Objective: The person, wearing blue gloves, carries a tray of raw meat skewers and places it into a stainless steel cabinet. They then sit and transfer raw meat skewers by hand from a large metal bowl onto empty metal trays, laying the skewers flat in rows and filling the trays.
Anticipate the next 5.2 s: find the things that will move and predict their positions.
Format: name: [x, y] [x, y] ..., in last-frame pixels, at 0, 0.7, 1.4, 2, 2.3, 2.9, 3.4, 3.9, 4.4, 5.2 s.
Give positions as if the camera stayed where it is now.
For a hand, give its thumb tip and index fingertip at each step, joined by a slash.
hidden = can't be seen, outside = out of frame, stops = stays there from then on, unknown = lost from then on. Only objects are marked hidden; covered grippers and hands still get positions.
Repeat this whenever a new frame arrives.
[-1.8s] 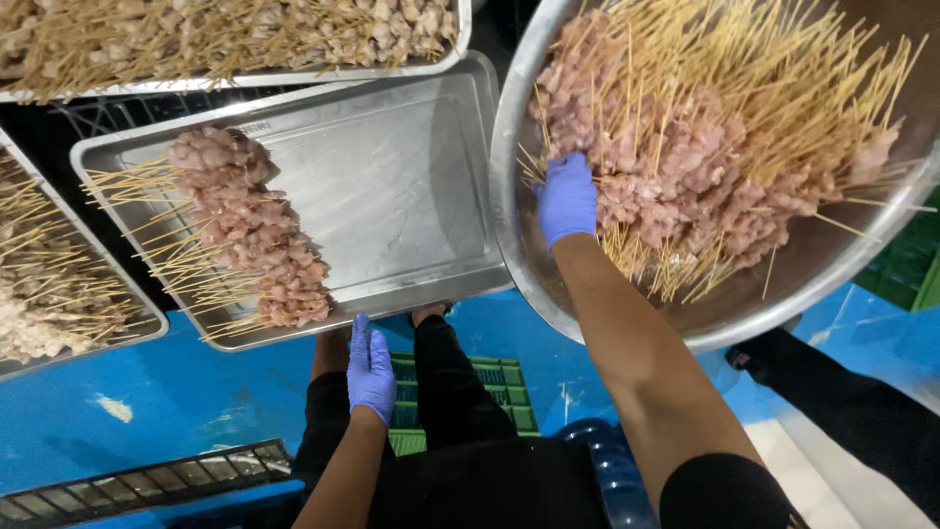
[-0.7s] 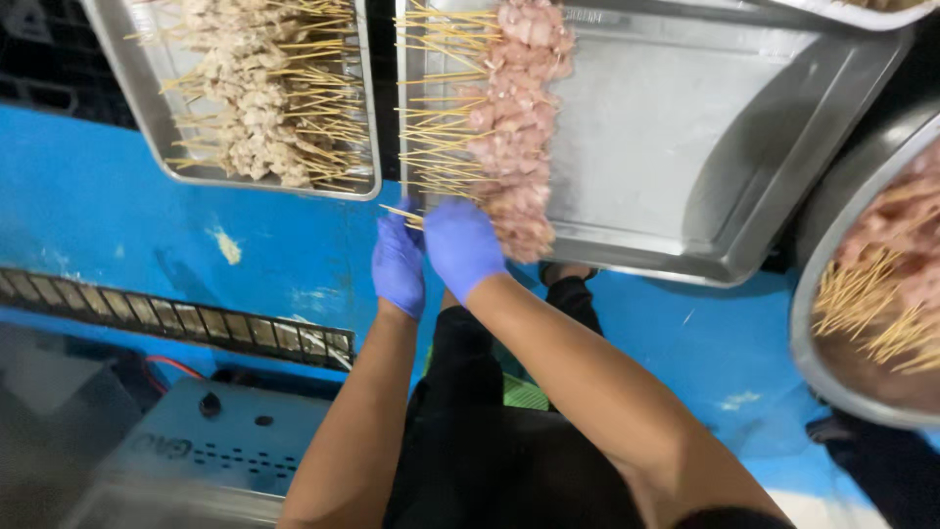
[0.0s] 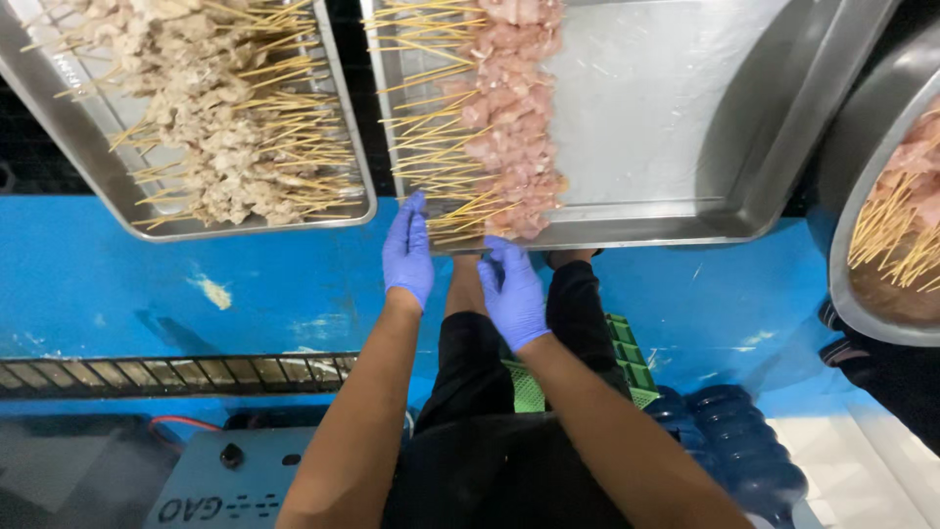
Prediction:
large bunch of raw meat skewers: hidden hidden [896, 188] [836, 193] [854, 199] [858, 186] [853, 253] [846, 296] [853, 290] [589, 164]
left hand: [419, 212]/[421, 191] [409, 200]/[408, 190] [452, 269]/[427, 243] [518, 279]/[499, 253] [502, 285]/[482, 264] [535, 293]/[524, 276] [560, 302]/[557, 287] [706, 335]/[713, 328] [634, 305]/[647, 304] [519, 168]/[527, 212]
right hand: [478, 259]/[487, 237] [435, 230]/[436, 230] [817, 223]/[893, 235] [755, 233]/[752, 248] [800, 234]/[793, 264] [847, 239]/[836, 249] [850, 317]/[836, 326] [802, 376]/[778, 372] [758, 368]/[742, 360] [518, 233]/[508, 224]

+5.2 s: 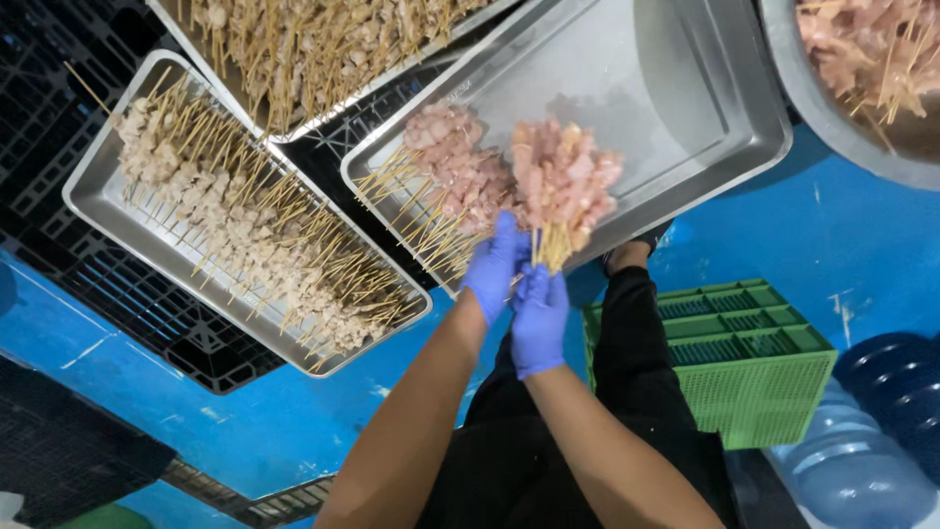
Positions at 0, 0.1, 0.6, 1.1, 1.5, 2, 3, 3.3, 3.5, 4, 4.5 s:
large bunch of raw meat skewers: [561, 188] [545, 189] [467, 136] [472, 136] stops
left hand: [511, 221]/[543, 247] [492, 213]/[519, 242] [436, 176]/[432, 163] [420, 179]/[415, 165] [453, 182]/[435, 179] [448, 181]/[431, 176] [457, 201]/[438, 186] [455, 222]/[446, 199] [480, 226]/[463, 194] [766, 229]/[768, 210] [814, 194]/[811, 204]
right hand: [540, 268]/[529, 264] [519, 257]/[503, 259] [422, 192]/[411, 206] [414, 203]/[415, 218] [450, 214]/[436, 216] [476, 221]/[460, 216] [505, 244]/[507, 245] [496, 231]/[499, 225] [669, 205]/[679, 199] [853, 87]/[845, 122] [818, 77]/[805, 95]

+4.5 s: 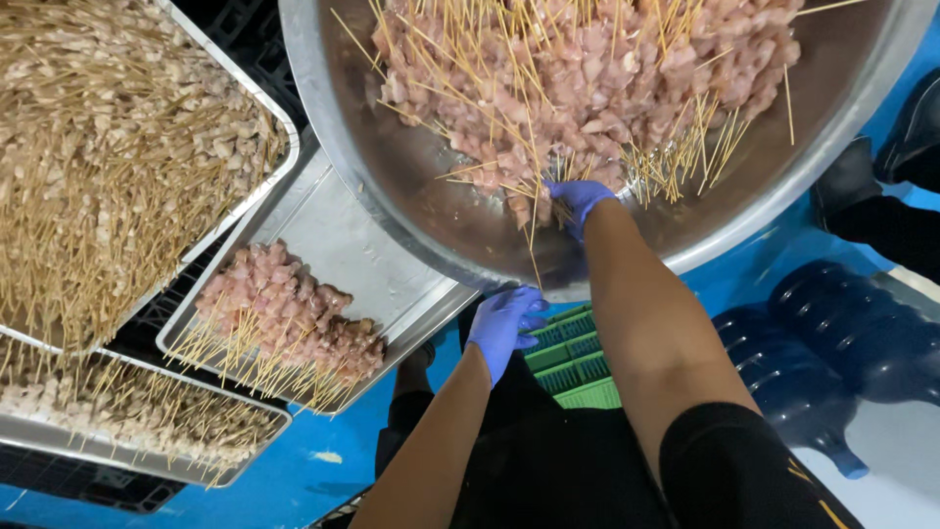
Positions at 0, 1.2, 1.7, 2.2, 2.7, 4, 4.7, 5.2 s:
bunch of raw meat skewers: [566, 162] [559, 183] [577, 240] [592, 270] [450, 332] [390, 347] [349, 330] [349, 330]
bare bamboo skewer: hidden hidden hidden [613, 185] [433, 270] [316, 302] [305, 343] [334, 363]
left hand: [528, 293]/[538, 293] [522, 319]/[539, 316] [540, 316]/[552, 312] [465, 363]/[482, 360] [375, 406]/[392, 397] [317, 292]/[326, 282] [309, 345]/[319, 329] [334, 363]/[341, 355]
right hand: [536, 178]/[532, 192] [575, 217]/[567, 227] [595, 286]/[582, 301] [604, 320]/[598, 334] [446, 379]/[435, 393] [369, 381]/[362, 394] [365, 323]/[372, 308] [368, 277]/[371, 266]

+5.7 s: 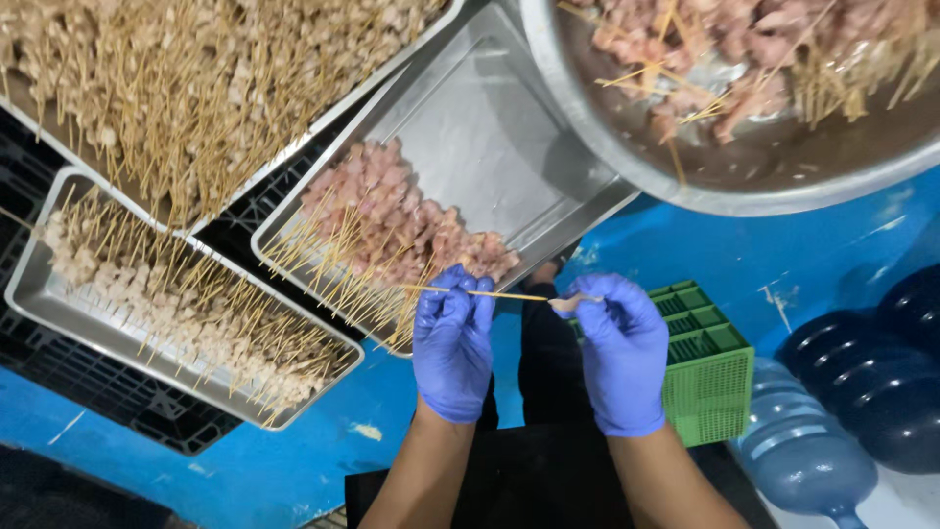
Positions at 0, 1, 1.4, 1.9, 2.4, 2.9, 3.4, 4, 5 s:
bare bamboo skewer: [496, 294] [603, 270] [589, 163] hidden hidden hidden hidden hidden hidden
small piece of raw meat: [567, 304] [642, 263] [628, 149] hidden hidden hidden hidden hidden hidden
few raw meat skewers: [667, 125] [667, 125] [667, 125] [667, 125] [669, 162] [657, 176] [602, 166] [609, 161] [594, 176]
single raw meat skewer: hidden hidden hidden hidden hidden hidden [677, 81] [710, 148] hidden
left hand: [457, 297]/[451, 274] [585, 279]/[583, 263] [593, 167]/[593, 149] [673, 206]/[660, 197] [648, 200]/[643, 194] [622, 255]/[632, 252] [598, 242]/[615, 239] [632, 243]/[638, 230] [603, 258]/[614, 248]
right hand: [580, 307]/[583, 289] [629, 273]/[614, 262] [683, 170]/[690, 161] [732, 72]/[739, 94] [740, 142]/[732, 140] [665, 260]/[646, 216] [660, 112]/[666, 116] [685, 251]/[669, 245] [639, 41]/[651, 53]

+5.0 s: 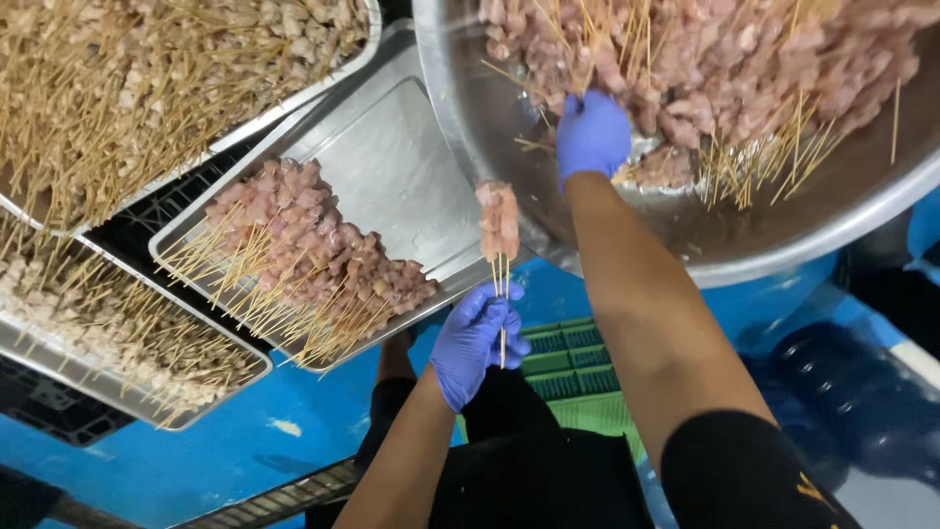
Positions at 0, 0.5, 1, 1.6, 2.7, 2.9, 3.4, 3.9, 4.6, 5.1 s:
few raw meat skewers: [499, 228] [564, 205] [563, 244] [463, 269] [397, 289] [397, 289] [397, 289] [397, 289] hidden hidden
small bunch of raw meat skewers: hidden hidden hidden hidden [652, 60] [637, 39] [667, 66] [741, 117] [398, 257] [394, 247]
left hand: [504, 305]/[517, 296] [555, 275]/[569, 274] [547, 311]/[556, 298] [455, 337]/[464, 329] [431, 335]/[425, 318] [469, 357]/[466, 339] [455, 348]/[456, 334] [452, 347]/[456, 332] [318, 298]/[338, 292] [372, 307]/[373, 306]
right hand: [568, 92]/[580, 104] [623, 255]/[620, 232] [571, 322]/[552, 292] [627, 266]/[645, 216] [607, 51]/[664, 4] [601, 20]/outside [667, 19]/[683, 13] [831, 142]/[849, 121] [352, 307]/[332, 287] [585, 254]/[584, 246]

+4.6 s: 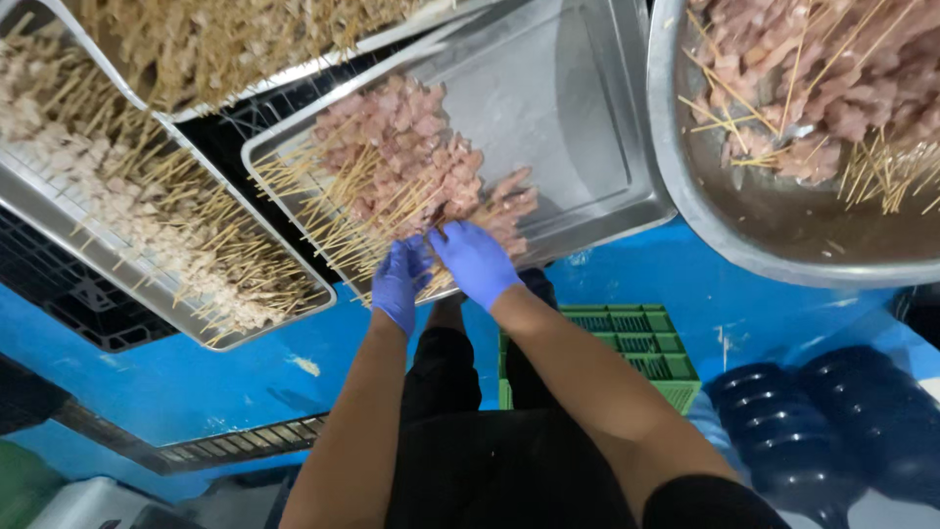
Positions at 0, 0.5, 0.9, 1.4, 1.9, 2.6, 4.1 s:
bunch of raw meat skewers: hidden [919, 125] [919, 125] [890, 118] [913, 158] [528, 226] [498, 221]
left hand: [400, 238]/[417, 236] [455, 257]/[453, 257] [490, 293]/[491, 295] [520, 298]/[526, 299] [525, 296]/[533, 296] [492, 261]/[488, 280] [494, 290]/[487, 281]
right hand: [441, 253]/[425, 229] [731, 236]/[732, 228] [818, 188]/[877, 182] [817, 167]/[835, 177] [902, 222]/[879, 241] [506, 276]/[491, 283] [899, 123]/outside

